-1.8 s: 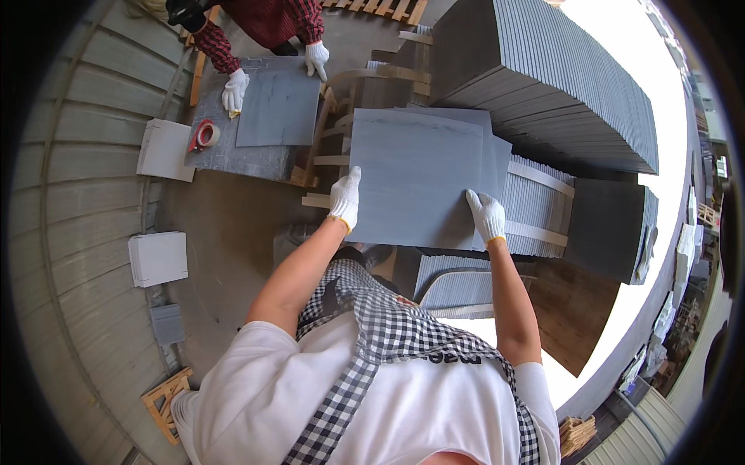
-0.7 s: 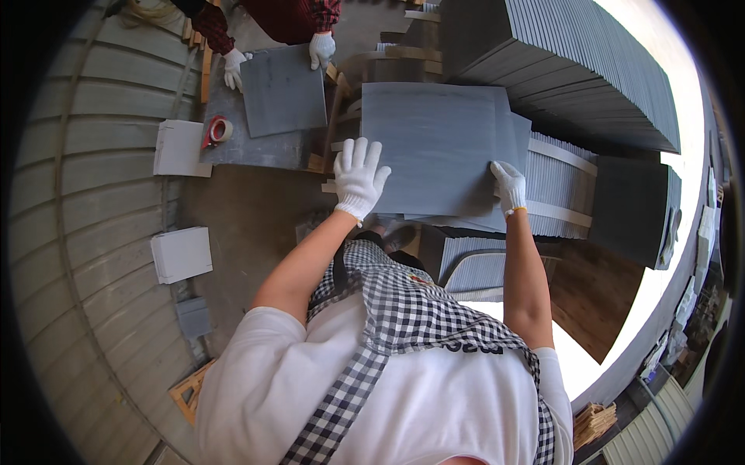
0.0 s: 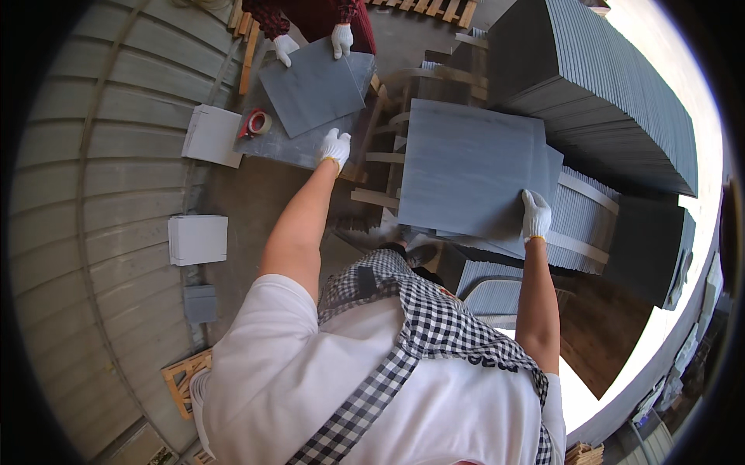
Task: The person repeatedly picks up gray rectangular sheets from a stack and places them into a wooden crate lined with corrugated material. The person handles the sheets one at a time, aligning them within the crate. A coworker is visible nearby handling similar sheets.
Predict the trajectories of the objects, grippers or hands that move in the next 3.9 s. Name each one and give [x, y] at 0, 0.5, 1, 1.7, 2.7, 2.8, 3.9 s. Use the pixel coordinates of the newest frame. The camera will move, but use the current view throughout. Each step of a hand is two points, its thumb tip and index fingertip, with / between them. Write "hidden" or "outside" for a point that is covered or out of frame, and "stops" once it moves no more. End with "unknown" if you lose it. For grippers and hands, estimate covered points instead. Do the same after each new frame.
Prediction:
gray square sheet with dark marks: [311, 88] [311, 88] [311, 88] [311, 88] [211, 169] [212, 174] [285, 262]
left hand: [345, 133]/[335, 130] [406, 188]/[418, 173] [344, 143]/[345, 141] [212, 147]/[228, 154] [205, 198]/[219, 211] [206, 200]/[219, 214] [247, 247]/[252, 237]
right hand: [526, 192]/[528, 192] [525, 191]/[529, 192] [524, 192]/[528, 192] [529, 241]/[534, 237] [449, 224]/[453, 200] [443, 223]/[447, 199] [417, 225]/[425, 203]

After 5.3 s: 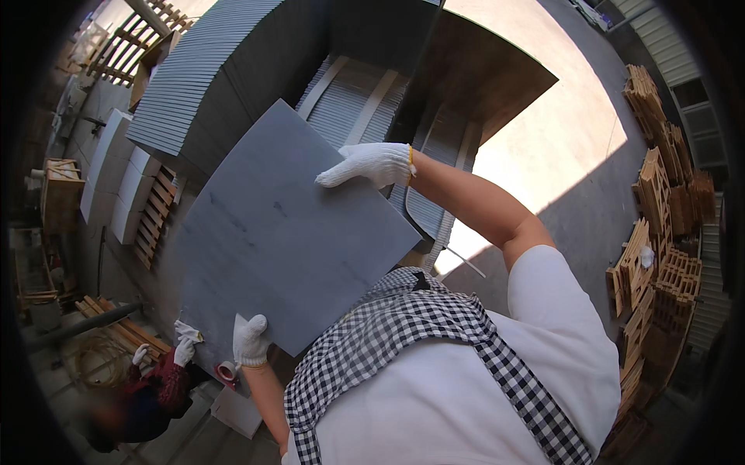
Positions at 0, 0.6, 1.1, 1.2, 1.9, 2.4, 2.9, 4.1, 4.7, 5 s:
gray square sheet with dark marks: [285, 227] [458, 123] [452, 131] [454, 130] [446, 101] [440, 95] [450, 90] [443, 93] stops
long white foam strip: [452, 215] [452, 215] [452, 215] [452, 215] [452, 215] [452, 215] [452, 215] [452, 215] [452, 215] [465, 196]
left hand: [261, 320]/[258, 288] [407, 207]/[394, 204] [416, 175]/[409, 156] [413, 172]/[411, 156] [431, 181]/[425, 161] [425, 179]/[422, 164] [424, 179]/[422, 165] [425, 180]/[422, 164] [432, 179]/[427, 163] [465, 193]/[460, 177]
right hand: [319, 182]/[322, 176] [498, 157]/[506, 161] [497, 171]/[502, 173] [499, 170]/[502, 172] [485, 113]/[491, 110] [474, 103]/[481, 102] [477, 91]/[485, 88] [474, 100]/[478, 97] [466, 92]/[470, 89] [464, 89]/[468, 85]

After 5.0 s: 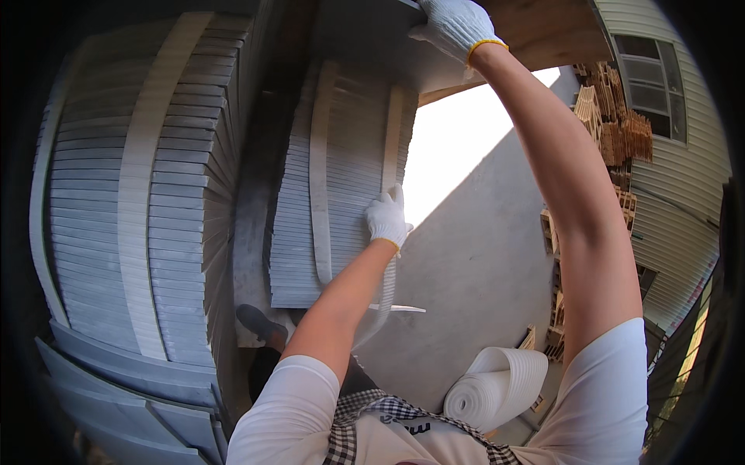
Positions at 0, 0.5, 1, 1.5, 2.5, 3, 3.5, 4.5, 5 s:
gray square sheet with dark marks: [378, 35] [371, 41] [380, 40] [383, 38] [415, 35] [412, 26] stops
long white foam strip: [391, 192] [377, 188] [377, 185] [383, 185] [383, 200] stops
left hand: [400, 213]/[387, 183] [379, 197]/[374, 182] [381, 201]/[373, 181] [386, 201]/[379, 182] [343, 191]/[320, 158] [345, 196]/[316, 159] [347, 194]/[319, 160] [347, 201]/[320, 181] [327, 433]/[321, 414]
right hand: [414, 27]/[423, 19] [417, 28]/[428, 20] [425, 27]/[439, 15] [426, 18]/[447, 4] [314, 46]/[302, 32] [318, 49]/[308, 37] [329, 46]/[312, 36] [347, 251]/[358, 225] [190, 437]/[169, 404]

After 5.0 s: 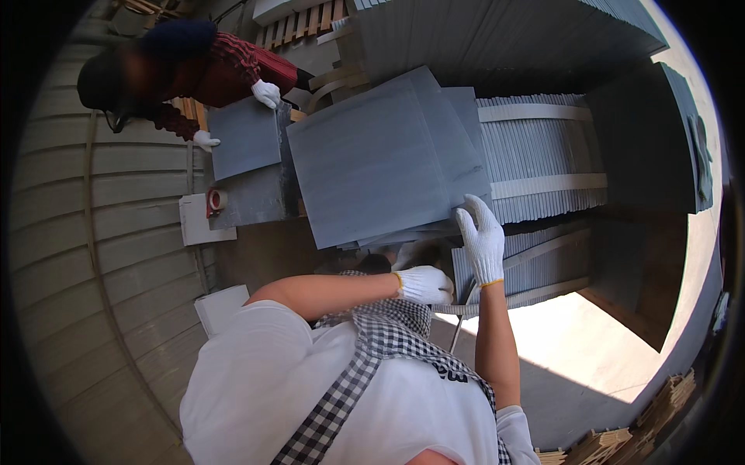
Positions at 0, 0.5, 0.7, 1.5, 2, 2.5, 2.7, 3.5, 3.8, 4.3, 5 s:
gray square sheet: [367, 163] [367, 163] [373, 161] [378, 184] [571, 323] [582, 323] [585, 294] [605, 254] [609, 255] [614, 261] [614, 261]
left hand: [447, 300]/[445, 295] [317, 180]/[313, 189] [320, 169]/[327, 185] [310, 168]/[322, 193] [512, 233]/[494, 234] [538, 222]/[553, 185] [547, 219]/[563, 185] [545, 220]/[560, 188] [544, 219]/[559, 188] [543, 220]/[558, 188] [554, 223]/[562, 189]
right hand: [465, 212]/[474, 200] [442, 202]/[463, 188] [449, 194]/[472, 189] [473, 232]/[477, 204] [570, 384]/[572, 374] [581, 343]/[581, 349] [587, 318]/[588, 319] [610, 282]/[612, 286] [614, 285]/[617, 288] [562, 289]/[562, 292] [665, 173]/[681, 168]

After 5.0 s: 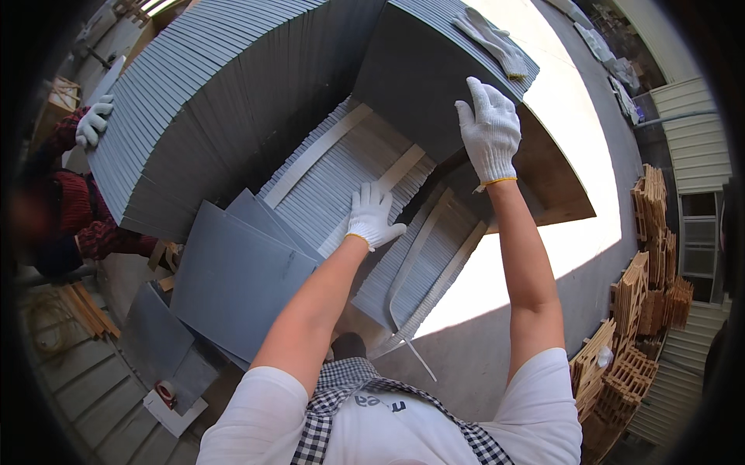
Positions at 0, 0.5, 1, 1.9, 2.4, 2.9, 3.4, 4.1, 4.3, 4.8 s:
gray square sheet: [425, 84] [421, 80] [392, 97] [266, 291] [241, 294] [241, 294] [233, 298] stops
spare white work gloves: [492, 42] [492, 42] [492, 42] [492, 42] [492, 42] [492, 42] [476, 26] [279, 170] [198, 253] [190, 343]
left hand: [401, 227]/[387, 193] [344, 318]/[341, 303] [297, 337]/[294, 326] [226, 323]/[242, 327] [216, 334]/[230, 337] [215, 335]/[227, 336] [215, 341]/[224, 336] [230, 353]/[244, 350] [224, 351]/[244, 345] [213, 363]/[236, 338]
right hand: [462, 103]/[474, 83] [472, 73]/[483, 61] [417, 99]/[436, 91] [294, 280]/[306, 269] [262, 268]/[285, 244] [275, 282]/[286, 261] [463, 50]/[482, 29] [313, 165]/[309, 152] [220, 266]/[207, 250] [217, 364]/[198, 350]

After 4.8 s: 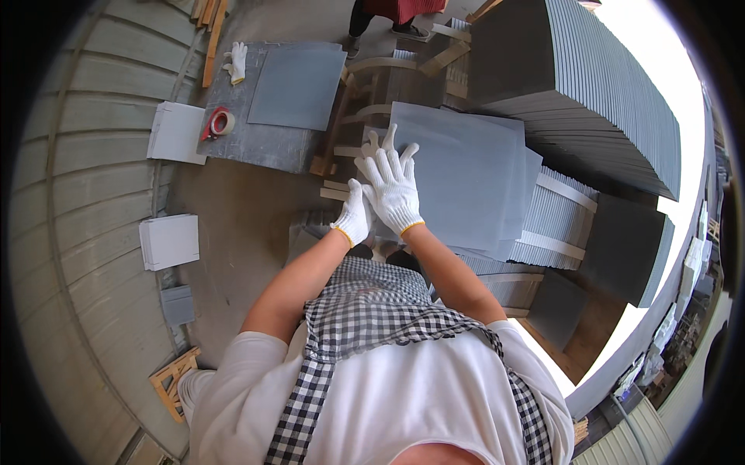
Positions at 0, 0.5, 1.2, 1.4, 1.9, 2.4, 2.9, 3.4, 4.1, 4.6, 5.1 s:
spare white work gloves: [384, 151] [512, 212] [544, 214] stops
left hand: [351, 176]/[381, 184] [321, 194]/[321, 212] [341, 200]/[337, 211] [339, 207]/[333, 215] [348, 199]/[342, 191] [408, 153]/[400, 122] [405, 164]/[399, 131] [402, 131]/[392, 103] [406, 174]/[395, 140] [405, 174]/[394, 139] [388, 197]/[387, 162]
right hand: [367, 187]/[373, 160] [499, 223]/[514, 213] [476, 232]/[498, 225] [420, 239]/[440, 223] [429, 243]/[444, 227] stops

